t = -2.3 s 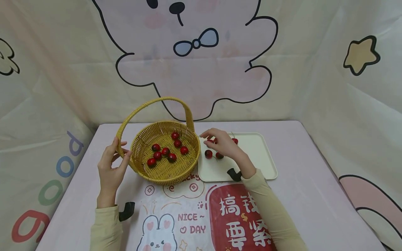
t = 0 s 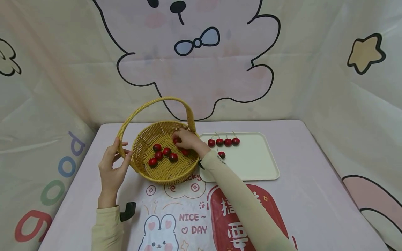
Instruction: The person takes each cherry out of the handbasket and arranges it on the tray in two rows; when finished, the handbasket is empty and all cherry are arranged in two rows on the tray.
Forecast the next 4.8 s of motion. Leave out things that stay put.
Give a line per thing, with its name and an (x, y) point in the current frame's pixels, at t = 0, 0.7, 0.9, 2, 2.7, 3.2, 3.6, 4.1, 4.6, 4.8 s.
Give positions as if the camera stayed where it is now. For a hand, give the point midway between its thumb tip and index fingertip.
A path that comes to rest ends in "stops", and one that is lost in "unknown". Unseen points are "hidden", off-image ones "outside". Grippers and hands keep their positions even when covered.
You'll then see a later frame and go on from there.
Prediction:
red cherry: (177, 140) (177, 144) (177, 144) (178, 144) (194, 143) (209, 142) (218, 143) (227, 146) (231, 151) (231, 152)
right hand: (176, 142) (176, 146) (176, 146) (179, 145) (192, 144) (207, 142) (218, 144) (227, 147) (232, 152) (232, 154)

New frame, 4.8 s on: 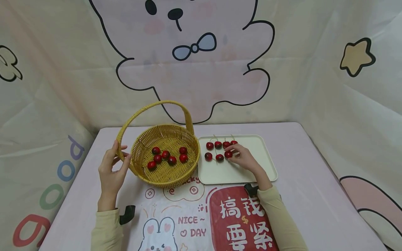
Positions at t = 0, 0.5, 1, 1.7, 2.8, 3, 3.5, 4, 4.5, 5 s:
right hand: (230, 156) (230, 157) (230, 157) (227, 149) (184, 143) (178, 143) (165, 148) (159, 146) (156, 147) (156, 153)

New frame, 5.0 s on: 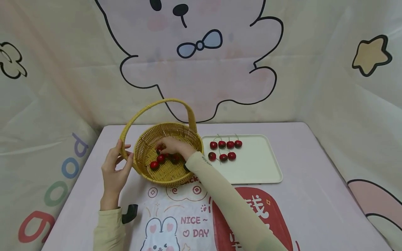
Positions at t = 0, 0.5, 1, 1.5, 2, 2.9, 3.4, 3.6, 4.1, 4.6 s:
red cherry: (160, 150) (159, 150) (155, 146) (152, 144) (154, 141) (179, 139) (197, 138) (202, 138) (222, 141) (237, 144)
right hand: (159, 152) (159, 151) (155, 148) (151, 145) (153, 142) (181, 140) (199, 139) (205, 139) (223, 142) (237, 144)

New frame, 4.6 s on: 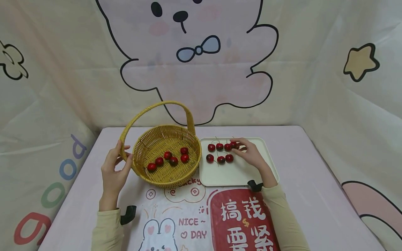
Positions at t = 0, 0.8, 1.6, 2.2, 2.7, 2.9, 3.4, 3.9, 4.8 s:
red cherry: (234, 145) (244, 146) stops
right hand: (235, 146) (245, 146) (245, 146) (243, 141) (227, 139) (217, 141) (187, 150) (159, 162) (153, 171)

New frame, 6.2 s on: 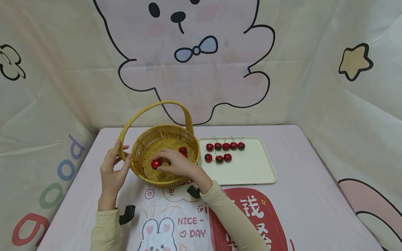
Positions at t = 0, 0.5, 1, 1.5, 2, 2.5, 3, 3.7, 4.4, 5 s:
red cherry: (156, 164) (166, 166) (182, 164) (204, 158) (225, 154) (235, 154) stops
right hand: (156, 165) (167, 167) (184, 165) (206, 160) (228, 155) (237, 154) (238, 157) (239, 157) stops

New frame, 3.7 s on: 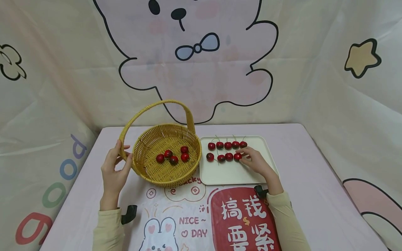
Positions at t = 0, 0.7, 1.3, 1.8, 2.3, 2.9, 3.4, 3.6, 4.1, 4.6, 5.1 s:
right hand: (241, 156) (243, 156) (243, 155) (236, 151) (207, 151) (176, 158) (162, 159) (161, 159) (160, 160) (159, 165) (160, 161)

